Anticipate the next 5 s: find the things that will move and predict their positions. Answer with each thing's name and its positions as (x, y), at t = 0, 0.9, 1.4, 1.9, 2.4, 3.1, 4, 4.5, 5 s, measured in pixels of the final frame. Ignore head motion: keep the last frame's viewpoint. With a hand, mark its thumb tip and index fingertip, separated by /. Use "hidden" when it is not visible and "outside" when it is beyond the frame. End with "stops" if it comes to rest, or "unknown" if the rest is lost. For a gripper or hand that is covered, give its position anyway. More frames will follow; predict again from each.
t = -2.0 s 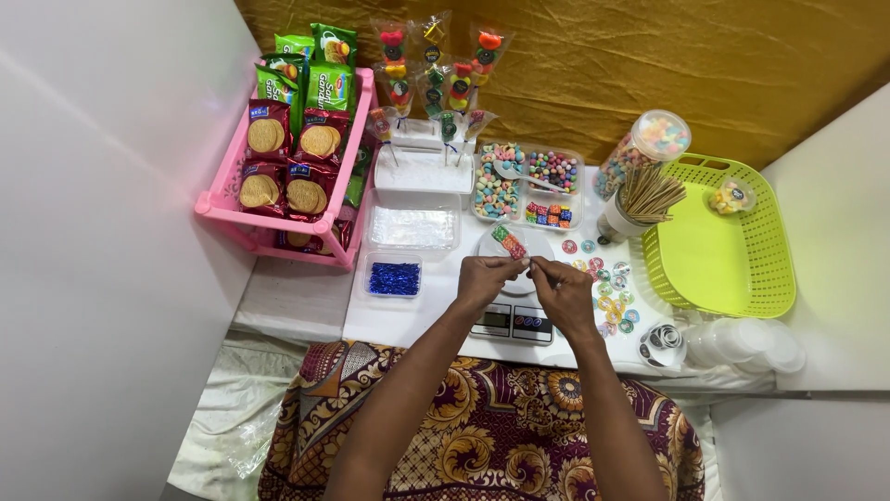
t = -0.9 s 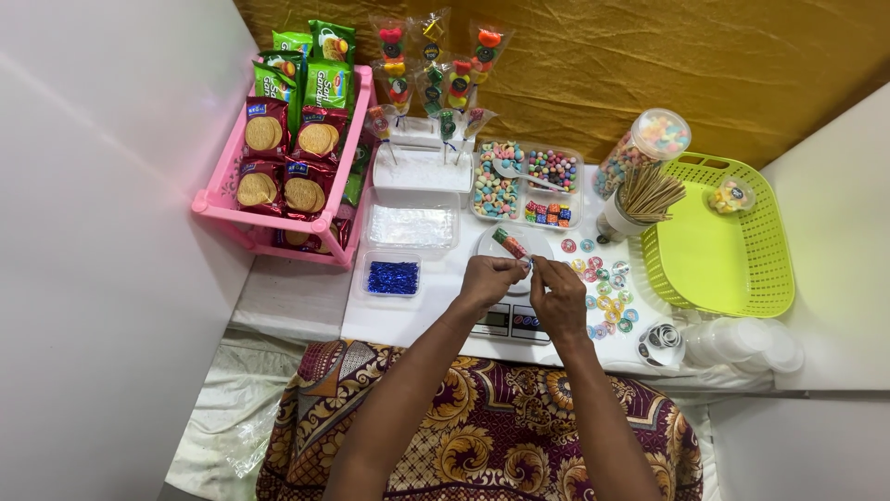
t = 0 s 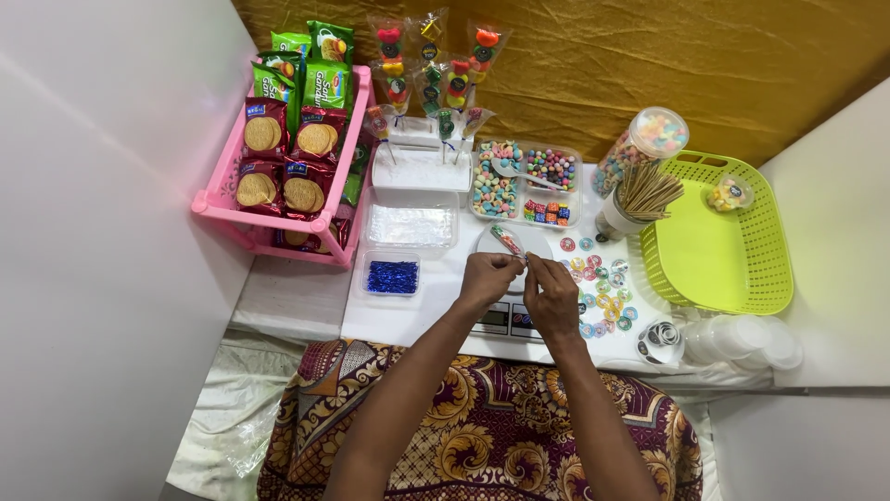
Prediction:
left hand: (523, 265)/(522, 267) (517, 266)/(515, 266) (517, 267)/(516, 271) (514, 265)/(517, 270) (517, 272)/(517, 266) (515, 263)/(495, 278) (518, 267)/(513, 265) (515, 270)/(514, 272) (513, 273)/(511, 275)
right hand: (532, 264)/(524, 256) (527, 264)/(518, 259) (524, 261)/(519, 262) (529, 270)/(518, 266) (526, 270)/(519, 260) (519, 267)/(514, 261) (518, 270)/(523, 265) (515, 274)/(516, 260) (526, 273)/(519, 272)

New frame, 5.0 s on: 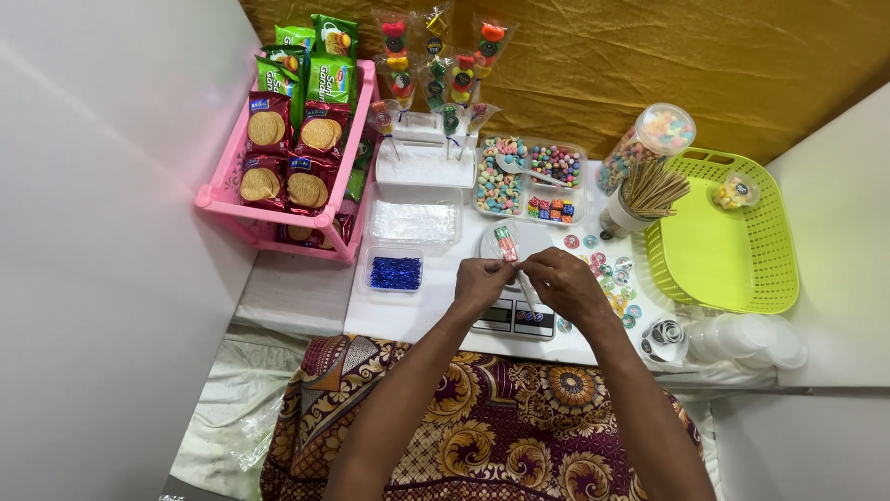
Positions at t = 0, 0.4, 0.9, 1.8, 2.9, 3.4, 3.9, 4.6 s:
right hand: (530, 267)/(523, 266) (527, 267)/(529, 270) (529, 268)/(530, 276) (530, 268)/(523, 268) (541, 264)/(535, 245) (530, 263)/(526, 265) (526, 269)/(526, 274) (537, 241)/(533, 227)

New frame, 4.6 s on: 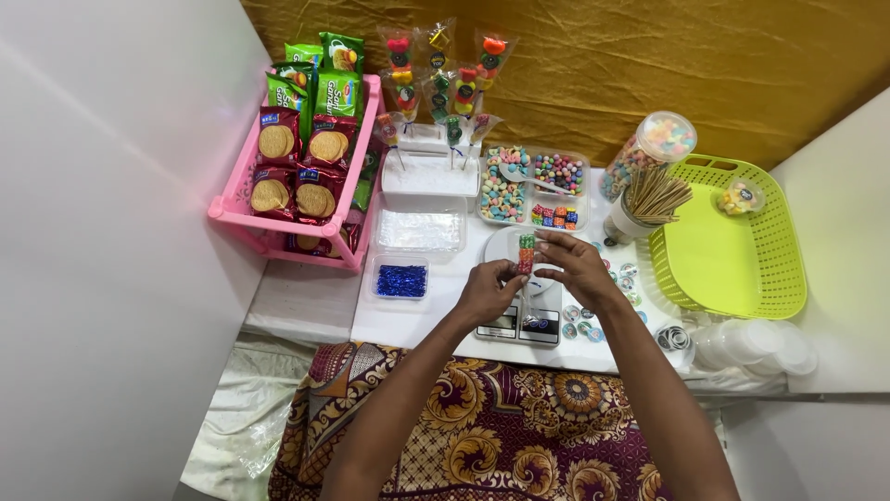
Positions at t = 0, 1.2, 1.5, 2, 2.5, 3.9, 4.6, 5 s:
wrapped colorful candy skewer: (526, 259) (529, 263) (534, 271) (533, 276) (531, 267) (509, 256) (503, 259) (508, 264)
right hand: (541, 249)/(537, 236) (542, 246)/(548, 247) (532, 248)/(540, 240) (531, 253)/(542, 245) (534, 262)/(540, 257) (525, 290)/(524, 287) (616, 285)/(615, 280) (617, 311)/(625, 304)

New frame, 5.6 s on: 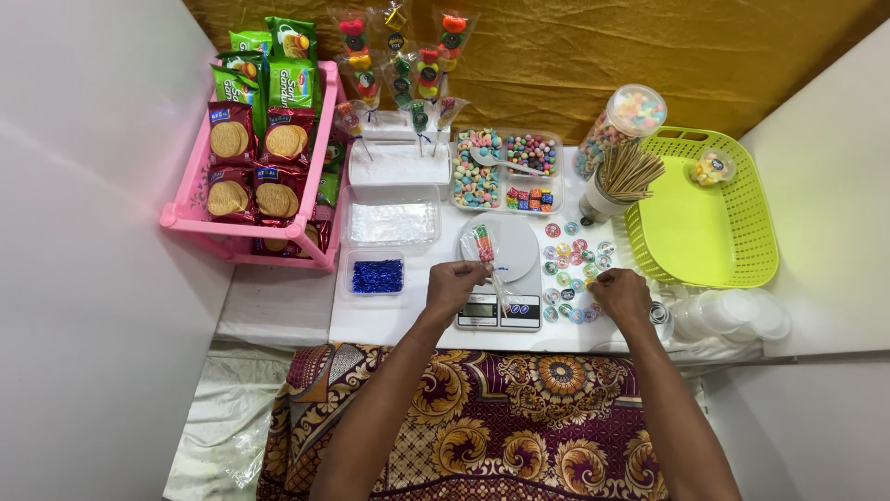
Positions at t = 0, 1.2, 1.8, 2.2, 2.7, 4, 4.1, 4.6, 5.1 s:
wrapped colorful candy skewer: (485, 250) (488, 249) (493, 253) (509, 261) stops
round yellow sticker: hidden (590, 284) (579, 242) (526, 253) (516, 262) (561, 251) (565, 258) (592, 285) hidden
left hand: (491, 267)/(488, 268) (492, 266)/(489, 268) (496, 272)/(493, 274) (511, 281)/(506, 282) (513, 286)/(511, 287) (510, 282)/(506, 280) stops
right hand: (594, 289)/(600, 283) (593, 288)/(594, 285) (584, 242)/(584, 236) (527, 255)/(534, 245) (514, 262)/(532, 233) (565, 251)/(572, 245) (568, 260)/(575, 254) (598, 287)/(595, 279) (597, 284)/(594, 279)

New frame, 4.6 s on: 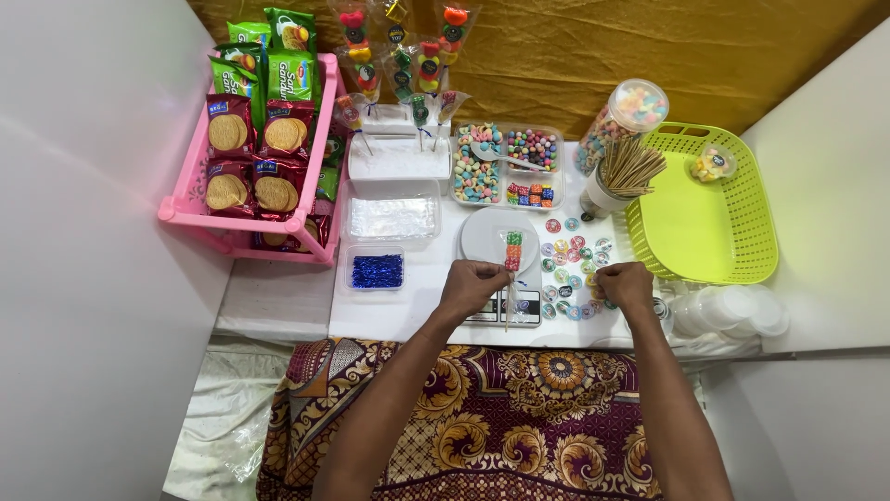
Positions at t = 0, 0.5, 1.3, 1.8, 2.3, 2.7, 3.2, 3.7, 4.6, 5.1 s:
round green sticker: hidden hidden (586, 252) (595, 245) (526, 239) (512, 246) stops
left hand: (512, 276)/(509, 276) (508, 276)/(506, 275) (504, 275)/(502, 274) (506, 275)/(503, 274) (511, 274)/(506, 271) (508, 271)/(506, 268) (510, 279)/(508, 274) (510, 258)/(505, 263) stops
right hand: (598, 282)/(595, 274) (598, 279)/(594, 274) (589, 260)/(591, 251) (595, 251)/(598, 244) (530, 244)/(534, 227) (512, 247)/(528, 244) (511, 251)/(528, 226) (514, 251)/(529, 224) (510, 245)/(523, 228) (524, 237)/(521, 230)

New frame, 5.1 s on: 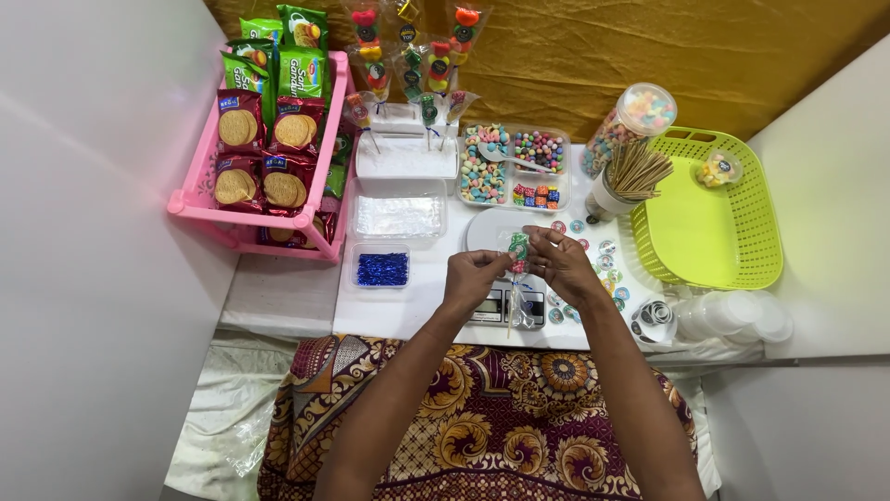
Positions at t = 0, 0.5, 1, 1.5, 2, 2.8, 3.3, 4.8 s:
right hand: (530, 238)/(526, 230) (522, 257)/(525, 226) (522, 259)/(526, 225) (522, 257)/(526, 231) (522, 257)/(524, 232) (516, 261)/(522, 229) (519, 253)/(523, 229) (512, 247)/(515, 237)

